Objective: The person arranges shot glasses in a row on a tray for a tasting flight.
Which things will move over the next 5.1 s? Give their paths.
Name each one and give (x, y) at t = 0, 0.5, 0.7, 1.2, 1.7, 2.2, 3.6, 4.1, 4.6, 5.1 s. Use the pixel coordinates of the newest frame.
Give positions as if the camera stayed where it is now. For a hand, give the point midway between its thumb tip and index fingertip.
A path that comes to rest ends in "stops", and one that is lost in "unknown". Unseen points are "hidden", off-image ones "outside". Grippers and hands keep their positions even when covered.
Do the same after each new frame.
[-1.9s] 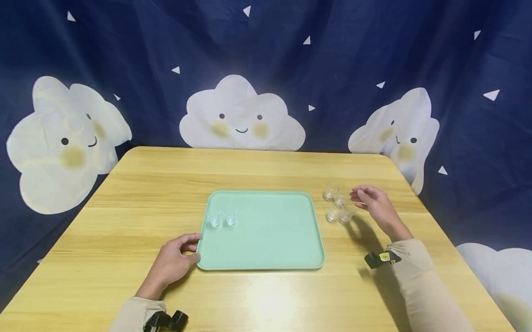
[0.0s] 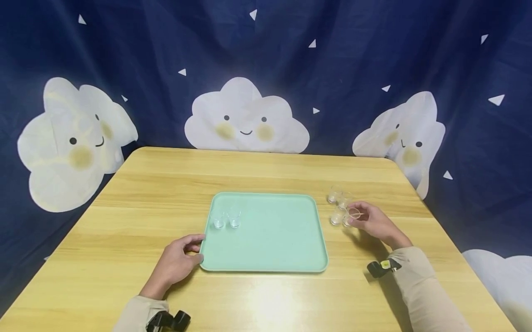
clear shot glass: (350, 218) (351, 218) (350, 218) (352, 216) (355, 210) (356, 204) (318, 202) (305, 205) (291, 207) (279, 210)
right hand: (347, 215) (348, 215) (349, 216) (350, 213) (352, 206) (352, 199) (313, 199) (300, 202) (286, 205) (275, 209)

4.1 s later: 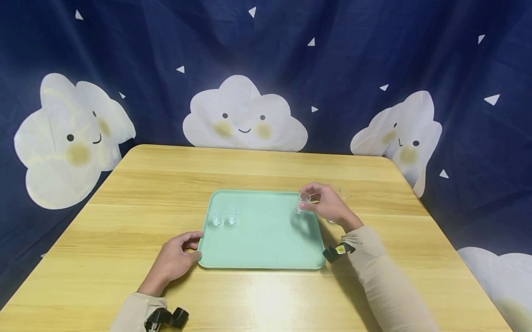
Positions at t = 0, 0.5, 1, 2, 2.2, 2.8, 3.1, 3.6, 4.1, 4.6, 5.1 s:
clear shot glass: (303, 203) (289, 205) (278, 208) (263, 214) (259, 215) (253, 216) stops
right hand: (298, 200) (285, 203) (273, 207) (258, 210) (254, 213) (247, 214) (246, 214) (244, 213) (248, 209) (263, 197) (287, 188)

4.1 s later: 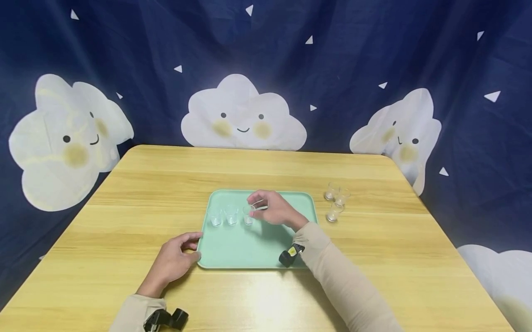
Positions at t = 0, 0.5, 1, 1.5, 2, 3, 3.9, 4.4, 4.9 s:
right hand: (247, 209) (262, 197) (286, 187) (314, 184) (331, 182) (345, 188) (343, 195) (338, 203) (334, 206)

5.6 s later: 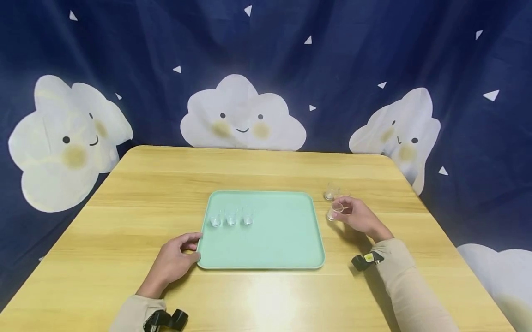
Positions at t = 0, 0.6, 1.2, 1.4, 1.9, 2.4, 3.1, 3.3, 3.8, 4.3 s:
clear shot glass: (334, 212) (332, 211) (327, 209) (324, 209) (317, 208) (307, 207) (293, 209) (288, 209) (280, 211) (273, 213)
right hand: (332, 211) (330, 209) (323, 207) (320, 205) (313, 205) (303, 204) (289, 206) (285, 206) (276, 208) (268, 211)

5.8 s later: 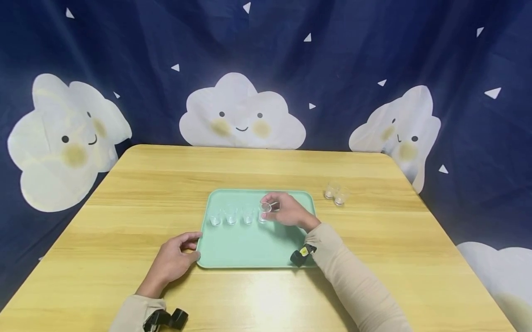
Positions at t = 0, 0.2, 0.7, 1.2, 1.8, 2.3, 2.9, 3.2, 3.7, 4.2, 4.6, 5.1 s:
right hand: (259, 212) (259, 212) (265, 205) (287, 192) (321, 183) (343, 177) (353, 177) (355, 180) (346, 189) (342, 192) stops

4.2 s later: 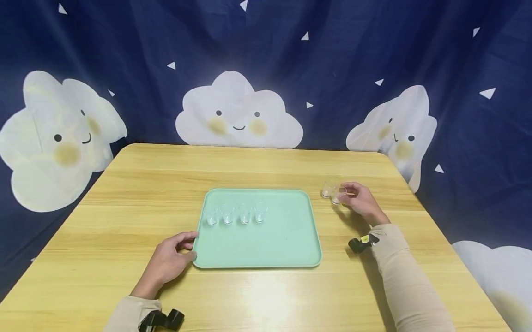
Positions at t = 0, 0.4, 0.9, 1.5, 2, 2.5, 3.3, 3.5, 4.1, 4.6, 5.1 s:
clear shot glass: (338, 196) (337, 196) (338, 196) (340, 198) (338, 197) (334, 196) (325, 196) (321, 197) (309, 198) (299, 200) (293, 203)
right hand: (339, 191) (337, 193) (338, 193) (340, 193) (337, 192) (332, 191) (322, 192) (319, 192) (306, 194) (297, 197) (289, 200)

